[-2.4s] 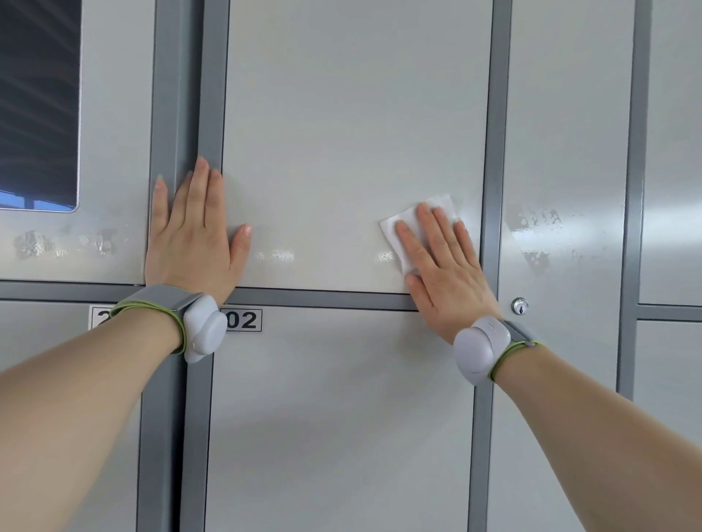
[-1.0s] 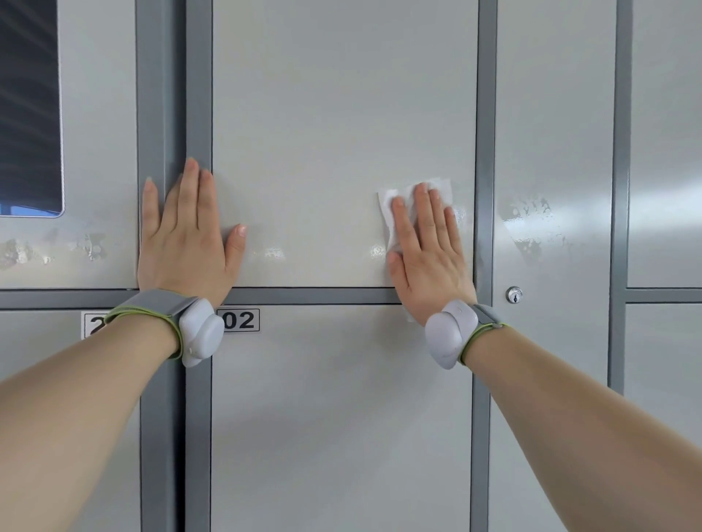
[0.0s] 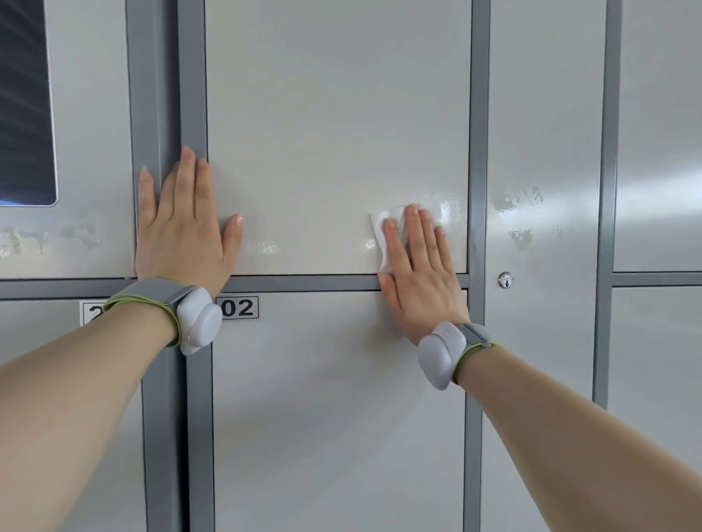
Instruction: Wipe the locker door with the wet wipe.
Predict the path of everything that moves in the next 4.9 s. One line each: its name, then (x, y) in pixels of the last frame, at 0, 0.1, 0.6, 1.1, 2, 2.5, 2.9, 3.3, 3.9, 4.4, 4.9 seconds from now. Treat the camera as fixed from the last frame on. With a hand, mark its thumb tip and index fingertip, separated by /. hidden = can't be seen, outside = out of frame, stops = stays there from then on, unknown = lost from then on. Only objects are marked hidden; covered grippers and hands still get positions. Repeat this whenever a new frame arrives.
white wet wipe: (406, 239) (394, 248) (413, 274) (398, 260) (412, 267) (355, 299) (418, 283) (380, 285) (421, 307) (428, 294) (465, 282)
left hand: (235, 210)/(195, 160) (234, 210)/(192, 158) (251, 241)/(208, 189) (254, 249)/(216, 199) (252, 251)/(218, 201) (251, 253)/(218, 202) (252, 253)/(219, 203) (257, 255)/(218, 202) (315, 289)/(292, 236) (346, 297)/(327, 244) (347, 299)/(329, 248)
right hand: (385, 262)/(392, 217) (377, 272)/(381, 227) (394, 300)/(397, 254) (379, 281)/(385, 235) (390, 291)/(397, 244) (351, 331)/(339, 285) (397, 307)/(404, 259) (362, 311)/(365, 265) (401, 336)/(403, 290) (409, 318)/(415, 272) (436, 305)/(453, 260)

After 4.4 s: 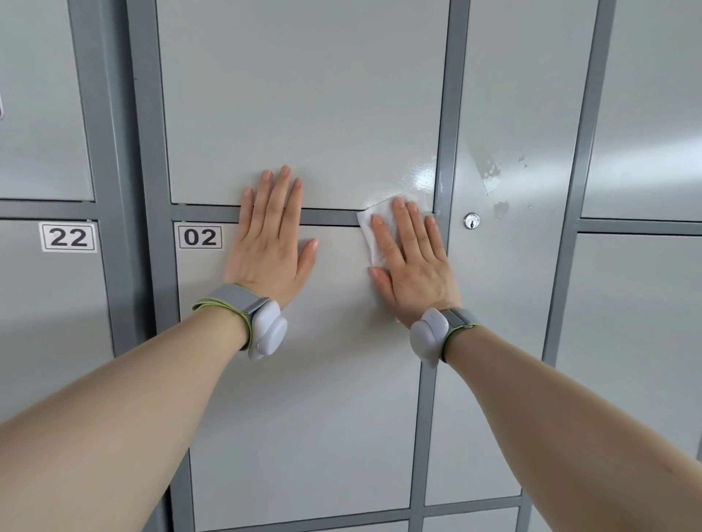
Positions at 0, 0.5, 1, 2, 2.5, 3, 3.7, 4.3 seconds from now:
white wet wipe: (393, 233) (431, 221) (458, 255) (466, 213) (509, 244) (540, 206) (523, 242) (512, 247)
left hand: (310, 231)/(291, 176) (311, 234)/(294, 180) (350, 234)/(344, 177) (432, 236)/(433, 184) (433, 241)/(436, 190) stops
right hand: (373, 255)/(382, 211) (401, 243)/(421, 199) (426, 272)/(449, 229) (441, 229)/(447, 189) (484, 260)/(495, 221) (527, 213)/(535, 176) (512, 252)/(526, 211) (499, 266)/(508, 227)

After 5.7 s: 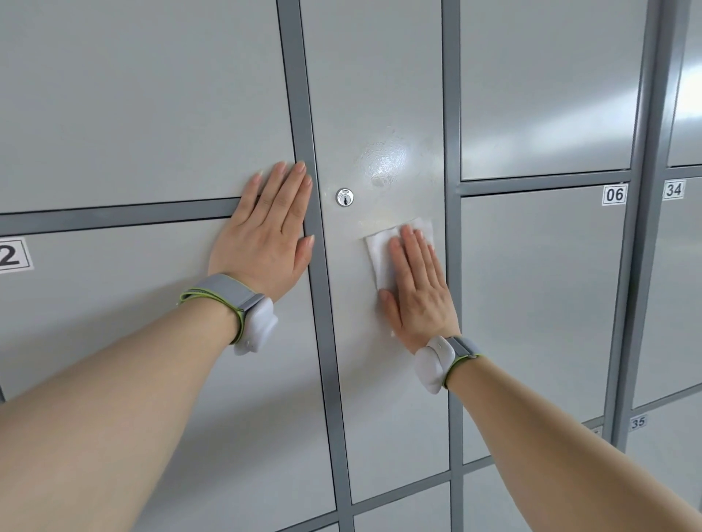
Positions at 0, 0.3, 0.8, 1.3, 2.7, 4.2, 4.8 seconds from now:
white wet wipe: (400, 258) (411, 236) (356, 263) (404, 269) (418, 277) (358, 311) (393, 282)
right hand: (385, 278)/(399, 236) (392, 254)/(411, 211) (345, 289)/(352, 243) (395, 285)/(404, 245) (410, 287)/(420, 249) (353, 333)/(353, 289) (374, 293)/(393, 256)

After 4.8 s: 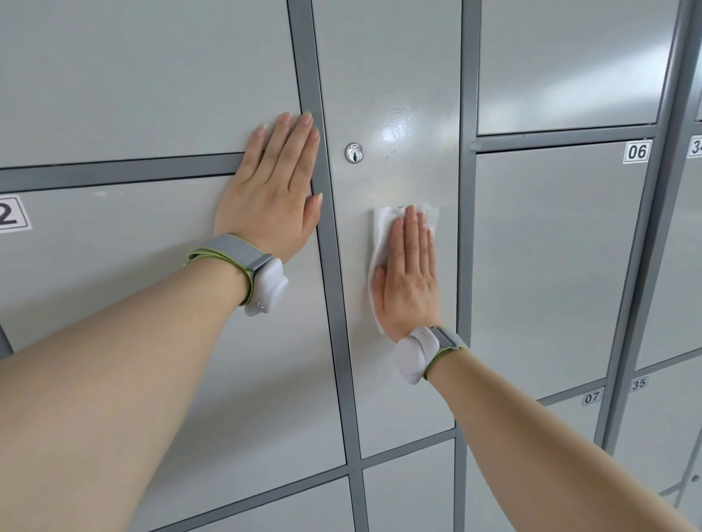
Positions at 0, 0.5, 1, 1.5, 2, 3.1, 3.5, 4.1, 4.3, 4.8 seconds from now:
white wet wipe: (403, 245) (362, 285) (421, 284) (378, 273) (408, 310) (396, 325) (425, 294) (389, 341) (419, 339) (389, 313)
left hand: (313, 183)/(306, 120) (314, 182)/(306, 121) (314, 183)/(306, 120) (314, 184)/(306, 121) (314, 186)/(308, 123) (316, 260)/(314, 204) stops
right hand: (384, 256)/(403, 218) (353, 308)/(359, 263) (403, 293)/(423, 257) (360, 292)/(378, 251) (388, 325)/(407, 283) (378, 344)/(393, 301) (397, 303)/(431, 269) (371, 361)/(385, 317) (396, 350)/(420, 311) (361, 331)/(387, 290)

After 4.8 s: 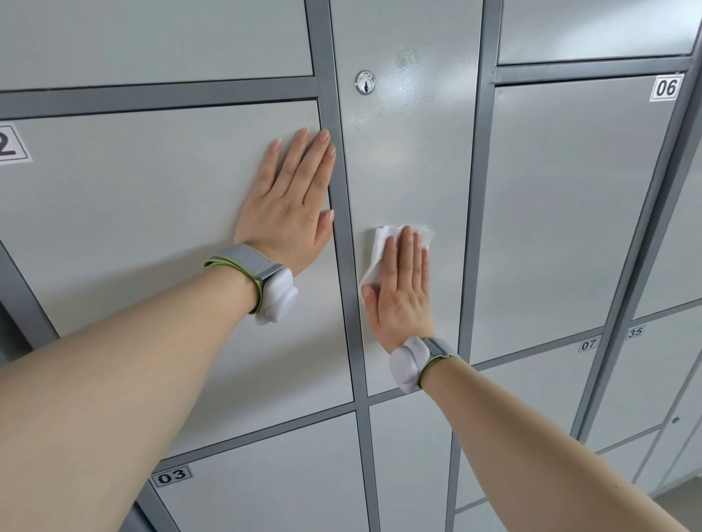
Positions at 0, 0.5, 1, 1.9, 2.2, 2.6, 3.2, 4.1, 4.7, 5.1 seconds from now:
white wet wipe: (397, 259) (424, 301) (418, 266) (431, 301) (406, 284) (408, 315) (433, 298) (422, 324) (395, 329) (431, 329)
left hand: (325, 203)/(324, 141) (331, 220)/(327, 158) (331, 241)/(332, 185) stops
right hand: (368, 276)/(396, 236) (397, 312)/(424, 276) (388, 274)/(425, 242) (402, 306)/(437, 273) (376, 296)/(407, 260) (385, 332)/(406, 291) (404, 303)/(441, 274) (396, 337)/(424, 298) (372, 348)/(391, 306) (401, 339)/(437, 302)

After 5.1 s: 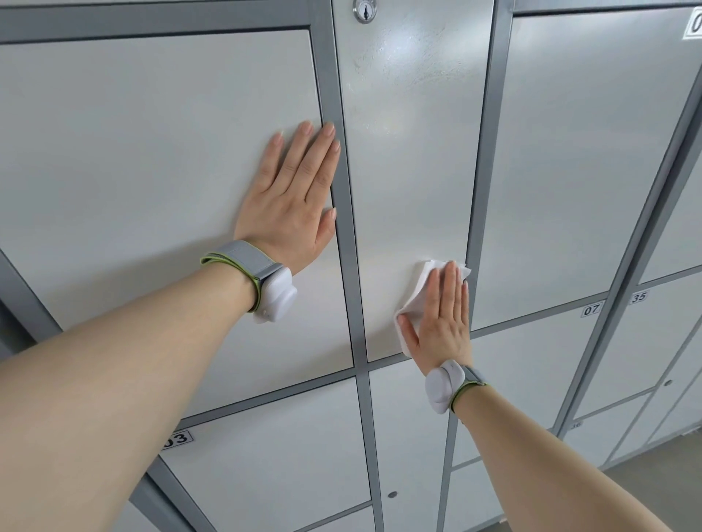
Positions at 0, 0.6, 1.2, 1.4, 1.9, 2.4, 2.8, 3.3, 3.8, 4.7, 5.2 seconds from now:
white wet wipe: (433, 294) (394, 304) (432, 300) (406, 297) (431, 319) (412, 304) (396, 326) (445, 328) (434, 332) (434, 328) (403, 334)
left hand: (326, 199)/(330, 136) (328, 200)/(328, 135) (332, 217)/(333, 152) (332, 241)/(333, 179) (329, 246)/(330, 187) (330, 244)/(329, 187) (330, 246)/(331, 188) (329, 245)/(330, 187) (329, 245)/(330, 186) (329, 247)/(332, 189) (293, 269)/(300, 211)
right hand: (402, 305)/(440, 267) (375, 327)/(388, 283) (397, 307)/(442, 272) (372, 314)/(408, 272) (401, 335)/(436, 296) (378, 318)/(418, 282) (376, 346)/(393, 303) (422, 338)/(458, 308) (404, 341)/(443, 314) (408, 339)/(445, 312) (380, 355)/(406, 322)

